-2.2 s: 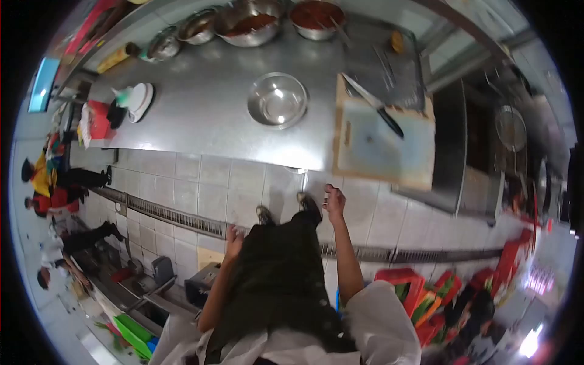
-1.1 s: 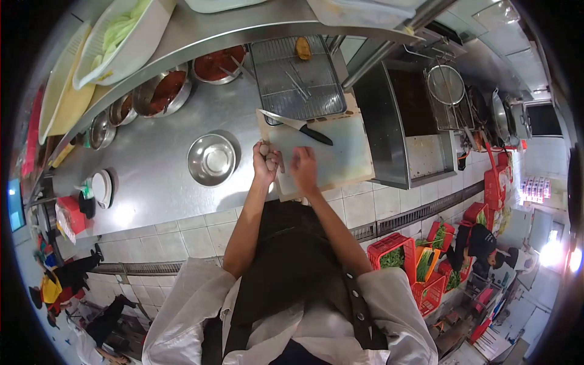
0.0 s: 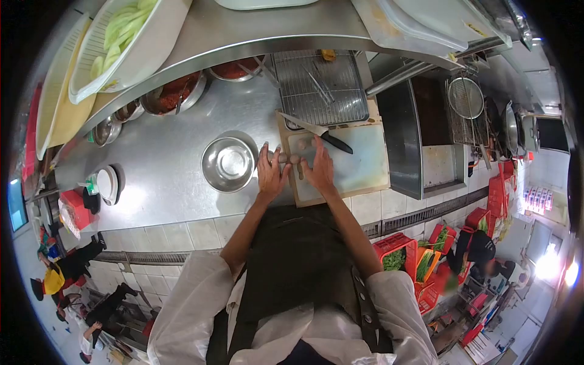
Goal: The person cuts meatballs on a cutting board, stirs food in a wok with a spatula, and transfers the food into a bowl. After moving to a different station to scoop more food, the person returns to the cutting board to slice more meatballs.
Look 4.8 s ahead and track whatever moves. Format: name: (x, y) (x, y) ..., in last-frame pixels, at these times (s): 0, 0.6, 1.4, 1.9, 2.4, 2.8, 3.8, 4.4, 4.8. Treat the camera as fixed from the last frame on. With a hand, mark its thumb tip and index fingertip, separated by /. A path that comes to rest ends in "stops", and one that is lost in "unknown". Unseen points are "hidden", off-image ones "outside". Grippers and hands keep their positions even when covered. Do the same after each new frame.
small stainless steel bowl: (228, 164) (228, 164) (228, 164) (228, 164) (228, 164) (228, 163) hidden (397, 210) (429, 205)
handful of meatballs: (285, 159) (295, 154) (316, 159) (313, 156) (313, 156) (313, 156) (313, 156) hidden hidden
left hand: (289, 165)/(278, 148) (292, 162)/(292, 150) (323, 176)/(334, 173) (315, 224)/(316, 223) (314, 225)/(315, 216) (221, 183)/(209, 183) (313, 244)/(310, 233) (398, 216)/(394, 208) (429, 210)/(428, 199)
right hand: (304, 159)/(317, 138) (302, 169)/(312, 151) (334, 203)/(342, 195) (338, 191)/(343, 184) (308, 276)/(309, 274) (335, 214)/(343, 206) (385, 269)/(385, 270) (419, 281)/(417, 282) (419, 276)/(416, 277)

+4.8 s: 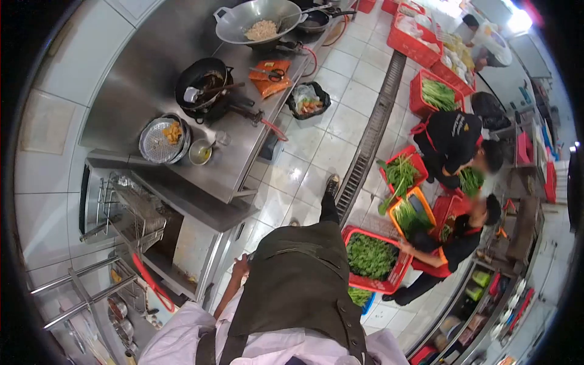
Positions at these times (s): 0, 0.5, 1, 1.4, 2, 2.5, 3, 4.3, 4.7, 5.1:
small stainless steel bowl: (251, 258) (291, 217) (304, 176) (343, 134) (361, 115) (375, 101) (343, 108) (370, 102) (355, 106) (363, 107)
long metal spatula: (288, 16) (288, 16) (294, 16) (268, 3) (256, 19) (291, 1) (282, 7) (276, 17) (292, 2) (286, 6)
shredded chicken: (261, 31) (261, 31) (261, 31) (260, 31) (263, 43) (268, 30) (261, 30) stops
left hand: (252, 265)/(245, 254) (296, 232)/(294, 232) (302, 190)/(307, 193) (359, 141)/(351, 151) (403, 80)/(401, 92) (378, 105)/(375, 118) (356, 110)/(354, 118) (379, 103)/(379, 111) (369, 106)/(368, 105) (376, 106)/(373, 105)
right hand: (349, 297)/(346, 302) (382, 62)/(381, 60) (324, 13)/(318, 8) outside (256, 2)/(254, 6) outside outside/(291, 1) outside/(269, 0) outside outside

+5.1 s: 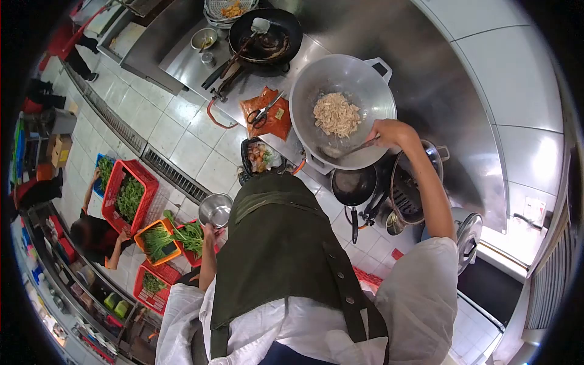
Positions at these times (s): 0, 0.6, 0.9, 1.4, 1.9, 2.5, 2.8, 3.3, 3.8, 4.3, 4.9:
small stainless steel bowl: (215, 211) (214, 209) (214, 200) (199, 191) (309, 62) (373, 106) (366, 103) (316, 93) (238, 121) (331, 93) (366, 98)
long metal spatula: (351, 150) (381, 136) (378, 116) (368, 122) (374, 128) (396, 129) (394, 126) (396, 123) (343, 120) (394, 121) (396, 120)
shredded chicken: (337, 115) (342, 114) (341, 115) (337, 114) (340, 113) (378, 107) (367, 105) (317, 89) (239, 116) (329, 93) (368, 100)
left hand: (212, 225)/(216, 222) (213, 225)/(201, 218) (210, 215)/(198, 207) (189, 200)/(178, 192) (304, 72)/(311, 51) (361, 98)/(356, 96) (352, 97)/(348, 95) (297, 92)/(292, 81) (217, 124)/(210, 112) (319, 81)/(315, 72) (351, 93)/(349, 91)
right hand: (380, 142)/(370, 138) (406, 129)/(412, 127) (400, 119)/(401, 118) (384, 126)/(388, 122) (390, 135)/(395, 132) (402, 153)/(404, 153) (398, 153)/(401, 149) (408, 143)/(413, 138) (357, 130)/(358, 128) (412, 140)/(414, 135) (398, 153)/(401, 149)

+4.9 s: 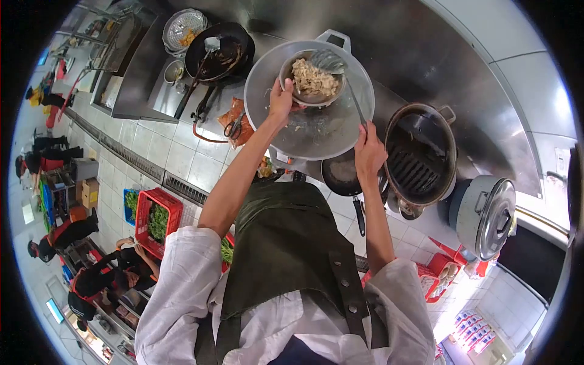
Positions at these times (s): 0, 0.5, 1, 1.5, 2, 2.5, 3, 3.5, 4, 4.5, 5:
small stainless steel bowl: (312, 78) (237, 97) (204, 186) (225, 198) (236, 201) (234, 202) (228, 197) (237, 110) (327, 69) (309, 78) (277, 92)
long metal spatula: (350, 89) (359, 85) (278, 59) (270, 87) (290, 83) (323, 84) (308, 107) (329, 78) (369, 88) (352, 94) (358, 73)
shredded chicken: (314, 78) (240, 95) (204, 180) (226, 192) (238, 196) (235, 196) (230, 192) (235, 110) (327, 70) (309, 81) (277, 94)
left hand: (289, 79)/(292, 77) (213, 107)/(216, 102) (186, 200)/(188, 196) (209, 213)/(211, 208) (220, 213)/(220, 208) (217, 214)/(218, 210) (210, 209)/(214, 205) (218, 108)/(212, 101) (301, 68)/(304, 66) (285, 78)/(287, 76) (253, 94)/(255, 91)
right hand: (364, 127)/(369, 121) (375, 95)/(377, 91) (298, 40)/(299, 41) (280, 69)/(281, 68) (304, 54)/(304, 53) (338, 57)/(337, 53) (331, 94)/(332, 94) (364, 74)/(365, 75) (383, 122)/(387, 115) (363, 135)/(366, 125) (383, 111)/(385, 104)

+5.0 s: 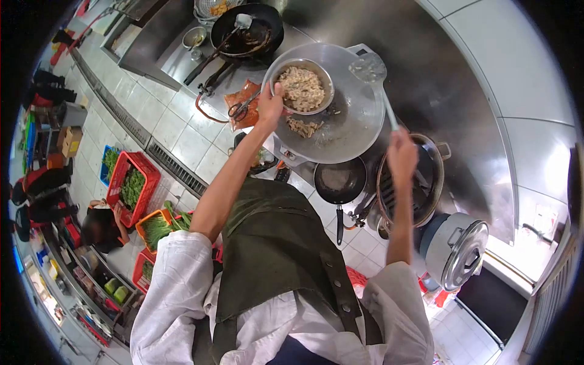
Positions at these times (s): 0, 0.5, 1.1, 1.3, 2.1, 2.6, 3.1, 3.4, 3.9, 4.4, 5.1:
small stainless steel bowl: (302, 87) (246, 114) (211, 183) (215, 184) (222, 181) (222, 184) (223, 185) (221, 179) (244, 112) (345, 77) (339, 88)
long metal spatula: (382, 93) (357, 115) (300, 86) (284, 64) (302, 100) (325, 73) (328, 116) (313, 116) (335, 95) (381, 107) (371, 116)
shredded chicken: (301, 89) (249, 115) (212, 179) (217, 179) (224, 176) (224, 180) (224, 182) (223, 176) (243, 111) (346, 80) (340, 91)
left hand: (279, 82)/(280, 79) (216, 116)/(219, 110) (189, 196)/(191, 189) (193, 198)/(193, 190) (198, 189)/(201, 183) (198, 191)/(200, 185) (200, 193)/(203, 188) (197, 186)/(200, 182) (221, 111)/(216, 105) (321, 69)/(323, 68) (316, 79)/(319, 78)
right hand: (395, 134)/(399, 128) (372, 98)/(374, 97) (326, 59)/(326, 63) (308, 43)/(309, 48) (315, 74)/(318, 77) (341, 49)/(342, 50) (353, 99)/(352, 100) (340, 104)/(340, 106) (370, 99)/(369, 95) (392, 144)/(396, 137) (371, 152)/(376, 145)

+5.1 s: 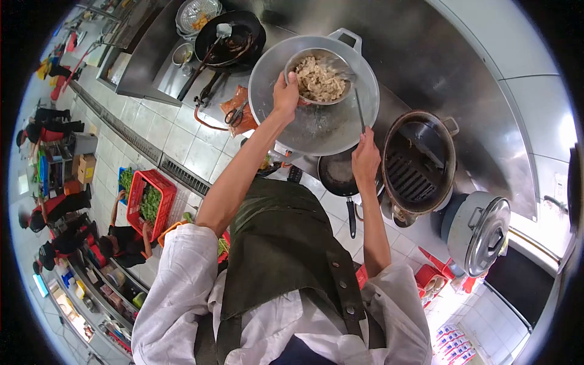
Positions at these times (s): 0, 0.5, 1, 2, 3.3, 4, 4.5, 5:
small stainless steel bowl: (318, 77) (304, 83) (290, 89) (200, 211) (215, 190) (217, 184) (218, 198) (220, 195)
long metal spatula: (358, 99) (345, 102) (348, 100) (343, 72) (293, 105) (355, 96) (327, 103) (311, 112)
shredded chicken: (320, 79) (304, 86) (291, 91) (202, 208) (217, 188) (220, 183) (220, 196) (223, 193)
left hand: (293, 71)/(297, 71) (277, 77)/(283, 76) (264, 87)/(269, 85) (188, 227)/(188, 221) (195, 200)/(197, 196) (196, 194)/(199, 189) (198, 210)/(200, 205) (200, 205)/(204, 201)
right hand: (364, 137)/(368, 128) (356, 141)/(361, 130) (356, 139)/(360, 127) (360, 56)/(362, 53) (320, 100)/(317, 100) (377, 79)/(380, 76) (344, 76)/(345, 76) (334, 92)/(335, 95)

